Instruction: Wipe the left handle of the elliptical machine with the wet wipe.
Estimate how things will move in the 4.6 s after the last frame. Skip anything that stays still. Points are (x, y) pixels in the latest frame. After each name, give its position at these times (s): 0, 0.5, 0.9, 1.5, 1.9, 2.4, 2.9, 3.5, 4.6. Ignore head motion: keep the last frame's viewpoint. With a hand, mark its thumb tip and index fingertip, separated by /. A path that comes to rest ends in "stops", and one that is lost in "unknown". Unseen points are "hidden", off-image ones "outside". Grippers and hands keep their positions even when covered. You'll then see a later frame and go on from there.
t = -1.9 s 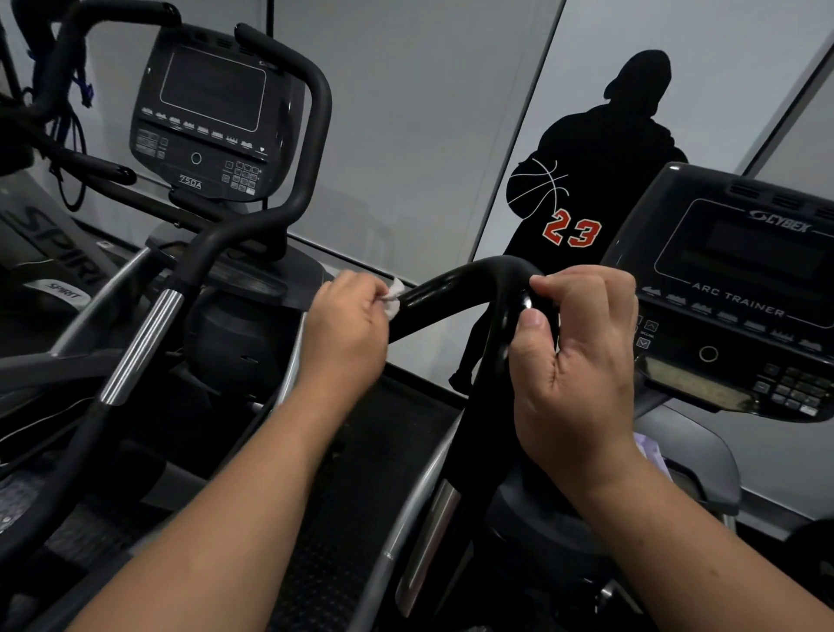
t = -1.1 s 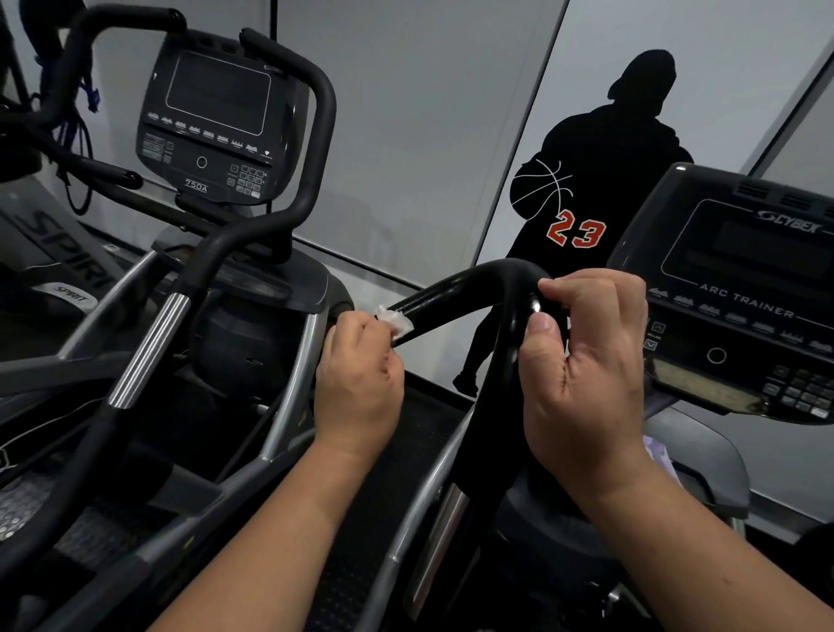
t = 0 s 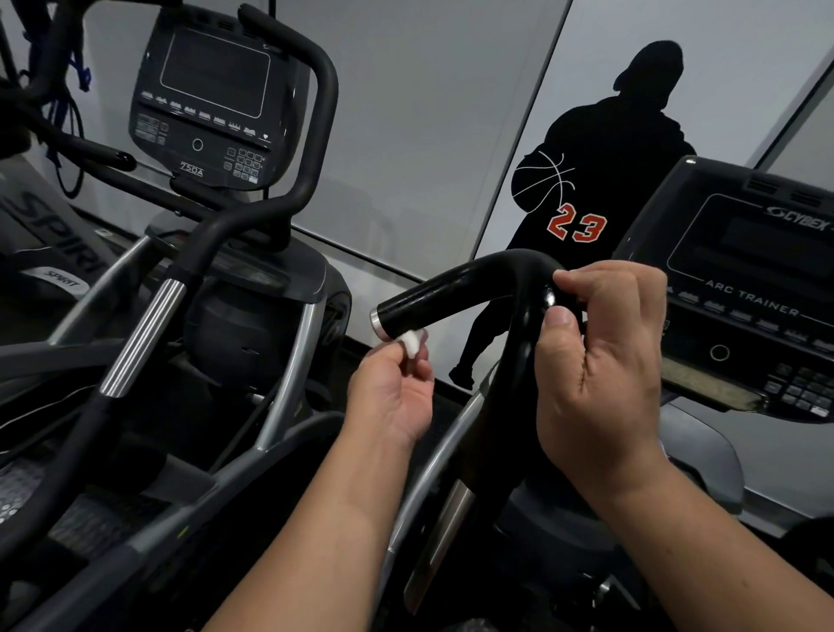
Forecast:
white wet wipe: (410, 343) (422, 335) (436, 331) (463, 318) (476, 319) hidden hidden (525, 389) hidden
left hand: (417, 344)/(412, 331) (435, 337)/(430, 323) (458, 338)/(445, 316) (476, 331)/(471, 316) (503, 318)/(499, 316) (540, 303)/(549, 309) (565, 313)/(555, 308) (512, 364)/(518, 373) (510, 488)/(500, 472)
right hand: (559, 309)/(554, 287) (560, 311)/(553, 293) (560, 310)/(553, 288) (560, 310)/(553, 288) (562, 311)/(553, 288) (559, 312)/(551, 286) (560, 311)/(553, 285) (524, 460)/(540, 383) (526, 428)/(522, 434)

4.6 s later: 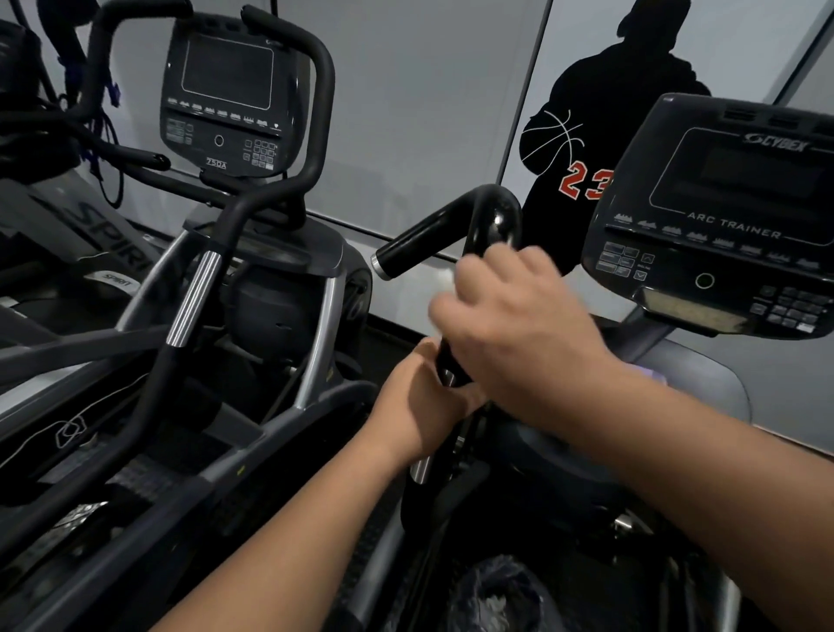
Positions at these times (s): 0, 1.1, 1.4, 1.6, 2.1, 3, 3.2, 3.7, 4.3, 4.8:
white wet wipe: hidden (453, 330) (459, 361) (525, 229) (502, 236) (491, 258) (476, 313) (476, 272) hidden hidden
left hand: (480, 379)/(471, 367) (489, 372)/(474, 367) (491, 374)/(473, 369) (494, 376)/(472, 362) (495, 373)/(473, 357) (492, 373)/(467, 363) (505, 372)/(476, 355) (491, 369)/(469, 357) stops
right hand: (471, 313)/(469, 319) (486, 354)/(477, 348) (490, 363)/(486, 371) (552, 243)/(548, 245) (515, 229)/(510, 218) (528, 241)/(518, 243) (501, 328)/(488, 322) (506, 279)/(502, 277) (469, 278)/(468, 284) (513, 306)/(519, 317)

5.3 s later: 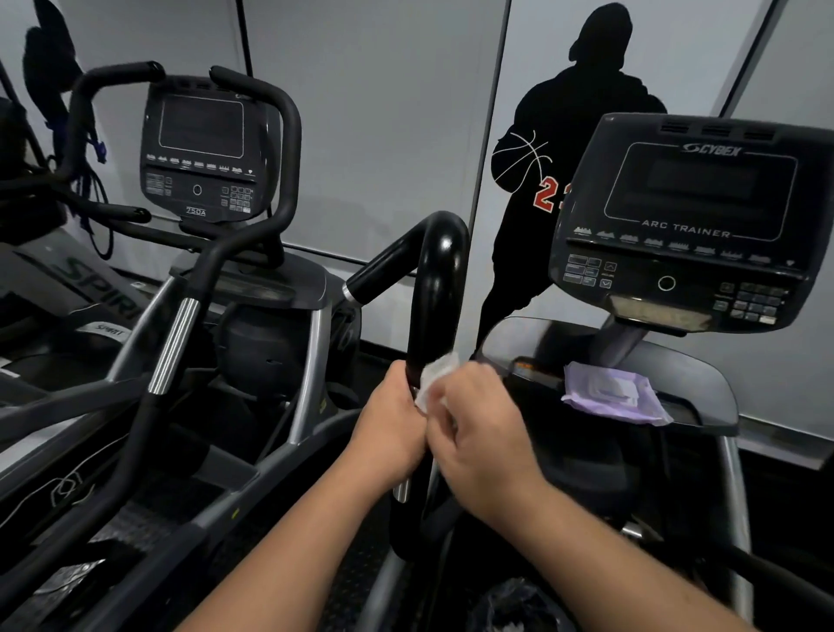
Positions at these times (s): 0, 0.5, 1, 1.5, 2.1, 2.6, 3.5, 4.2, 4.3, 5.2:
white wet wipe: (435, 378) (426, 419) (430, 406) (409, 375) (426, 414) (450, 383) (449, 387) (397, 405) (401, 399) (425, 459)
left hand: (458, 394)/(436, 385) (403, 430)/(432, 402) (406, 395)/(431, 386) (395, 400)/(415, 383) (408, 440)/(415, 398) (409, 432)/(419, 399) (401, 390)/(424, 374) (397, 403)/(411, 384) (392, 415)/(409, 385) (406, 472)/(410, 470)
right hand: (439, 397)/(439, 400) (431, 423)/(432, 424) (432, 406)/(432, 409) (423, 374)/(424, 371) (429, 409)/(447, 414) (457, 384)/(452, 378) (438, 399)/(429, 393) (446, 456)/(425, 438) (446, 477)/(426, 455) (430, 478)/(419, 462)

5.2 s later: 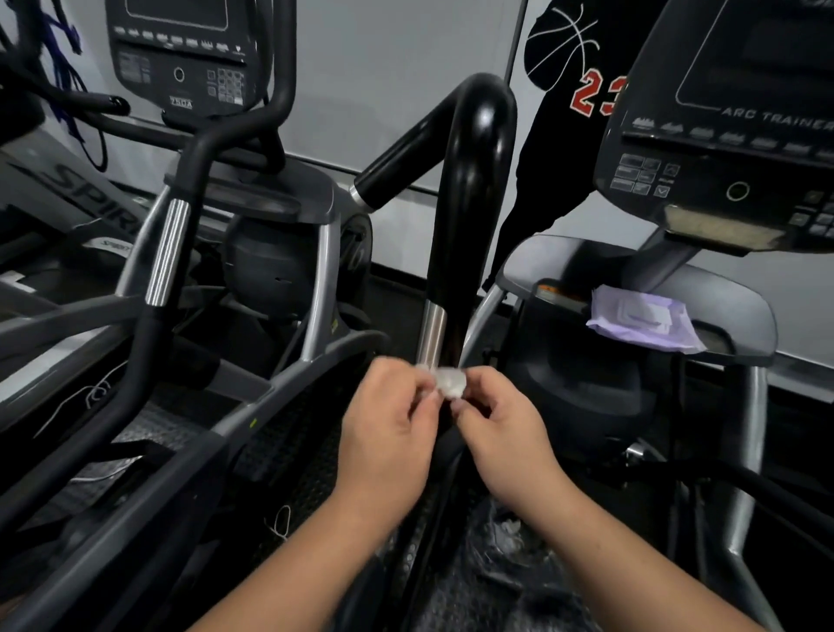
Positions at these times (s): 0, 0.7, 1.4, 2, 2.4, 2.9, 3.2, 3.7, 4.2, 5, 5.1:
white wet wipe: (448, 382) (407, 409) (413, 400) (429, 413) (437, 411) (442, 425) (446, 426) (444, 424) (399, 430) (424, 455) (430, 440)
left hand: (427, 394)/(432, 393) (402, 403)/(409, 403) (400, 392)/(407, 392) (421, 421)/(417, 421) (402, 417)/(412, 415) (416, 422)/(418, 401) (408, 420)/(416, 402) (405, 387)/(423, 379) (397, 424)/(417, 415) (411, 452)/(412, 428) (412, 441)/(405, 425)
right hand: (452, 401)/(441, 385) (462, 444)/(447, 413) (451, 446)/(443, 437) (427, 459)/(429, 436) (444, 416)/(451, 414) (449, 432)/(437, 410) (451, 430)/(432, 417) (438, 424)/(427, 406) (441, 434)/(429, 420) (456, 468)/(439, 449) (452, 495)/(438, 478)

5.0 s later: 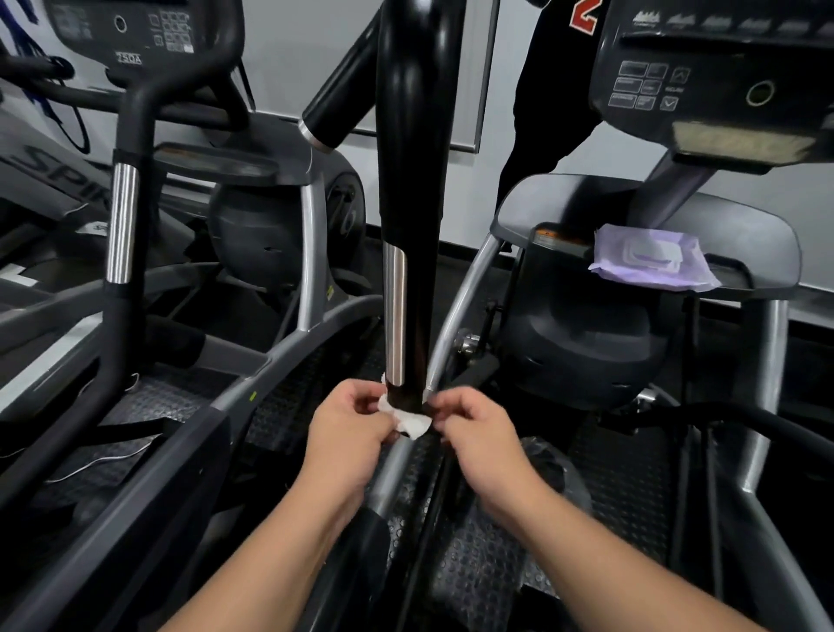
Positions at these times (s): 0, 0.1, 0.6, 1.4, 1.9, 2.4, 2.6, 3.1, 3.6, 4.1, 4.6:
white wet wipe: (407, 417) (412, 401) (422, 401) (401, 432) (406, 431) (438, 407) (435, 409) (431, 379) (449, 368) (462, 377) (468, 366)
left hand: (394, 414)/(392, 390) (394, 403)/(384, 387) (394, 411)/(389, 391) (446, 381)/(416, 368) (441, 368)/(418, 358) (446, 357)/(423, 344) (448, 353)/(423, 342) (449, 348)/(427, 335) (443, 349)/(426, 339) (454, 345)/(430, 334) (450, 345)/(430, 323)
right hand: (443, 427)/(423, 409) (441, 455)/(425, 439) (403, 421)/(414, 414) (422, 422)/(412, 407) (414, 427)/(418, 397) (454, 401)/(431, 386) (445, 393)/(422, 386) (444, 379)/(428, 385) (460, 371)/(441, 369) (473, 377)/(463, 374) (476, 375)/(470, 373)

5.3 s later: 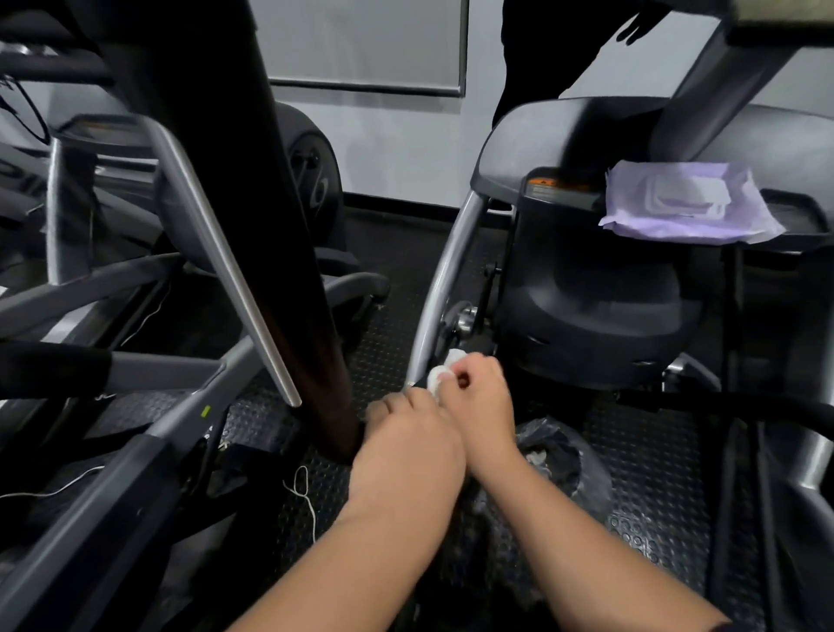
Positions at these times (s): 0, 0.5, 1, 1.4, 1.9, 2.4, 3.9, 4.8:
white wet wipe: (444, 371) (432, 381) (436, 373) (444, 378) (444, 400) (427, 390) (430, 362) (463, 380)
left hand: (426, 417)/(421, 395) (425, 425)/(427, 397) (428, 433)/(431, 400) (427, 430)/(431, 394) (427, 420)/(425, 402) (422, 423)/(421, 399) (431, 419)/(426, 404) (427, 403)/(429, 376)
right hand: (443, 374)/(445, 382) (430, 365)/(420, 367) (442, 370)/(442, 372) (445, 387)/(445, 394) (429, 417)/(431, 416) (426, 418)/(412, 415) (454, 350)/(457, 350) (447, 400)/(461, 389)

